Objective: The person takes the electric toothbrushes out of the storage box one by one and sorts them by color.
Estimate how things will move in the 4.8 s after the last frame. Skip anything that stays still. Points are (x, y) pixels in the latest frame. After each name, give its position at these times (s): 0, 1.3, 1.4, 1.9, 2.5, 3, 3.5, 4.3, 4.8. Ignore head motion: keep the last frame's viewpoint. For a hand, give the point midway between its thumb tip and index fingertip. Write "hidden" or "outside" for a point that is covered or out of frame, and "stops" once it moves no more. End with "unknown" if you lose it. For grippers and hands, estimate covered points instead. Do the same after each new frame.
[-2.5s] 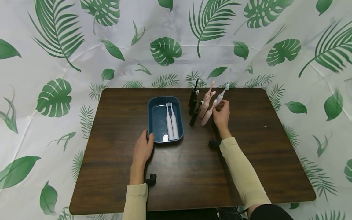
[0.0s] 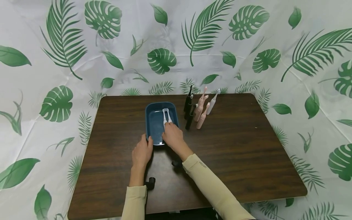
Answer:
white electric toothbrush: (165, 121) (161, 122) (160, 122) (159, 122) (162, 121) (167, 119) (174, 118) (197, 119) (207, 122)
right hand: (166, 131) (164, 130) (164, 130) (163, 131) (164, 130) (169, 125) (175, 123) (197, 126) (208, 127)

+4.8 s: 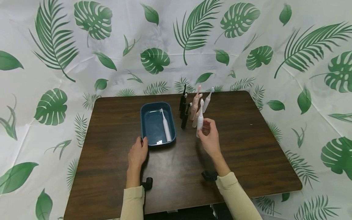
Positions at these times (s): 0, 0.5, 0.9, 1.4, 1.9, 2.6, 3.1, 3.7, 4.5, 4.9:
white electric toothbrush: (200, 120) (211, 116) (207, 112) (205, 109) (207, 108) stops
right hand: (202, 125) (212, 121) (209, 116) (206, 114) (208, 112) (208, 113) (207, 119) (200, 126) (169, 127) (166, 130)

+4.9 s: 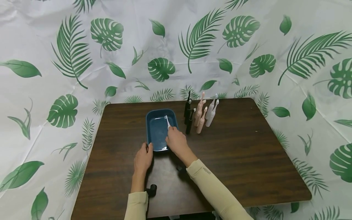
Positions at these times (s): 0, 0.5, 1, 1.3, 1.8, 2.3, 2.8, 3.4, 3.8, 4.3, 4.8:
white electric toothbrush: (169, 128) (169, 128) (168, 127) (166, 127) (163, 124) (166, 122) (173, 121) (189, 122) (200, 123) (214, 118) (217, 120)
right hand: (170, 135) (171, 134) (171, 133) (169, 134) (166, 131) (169, 127) (176, 126) (191, 126) (202, 127) (215, 123) (217, 124)

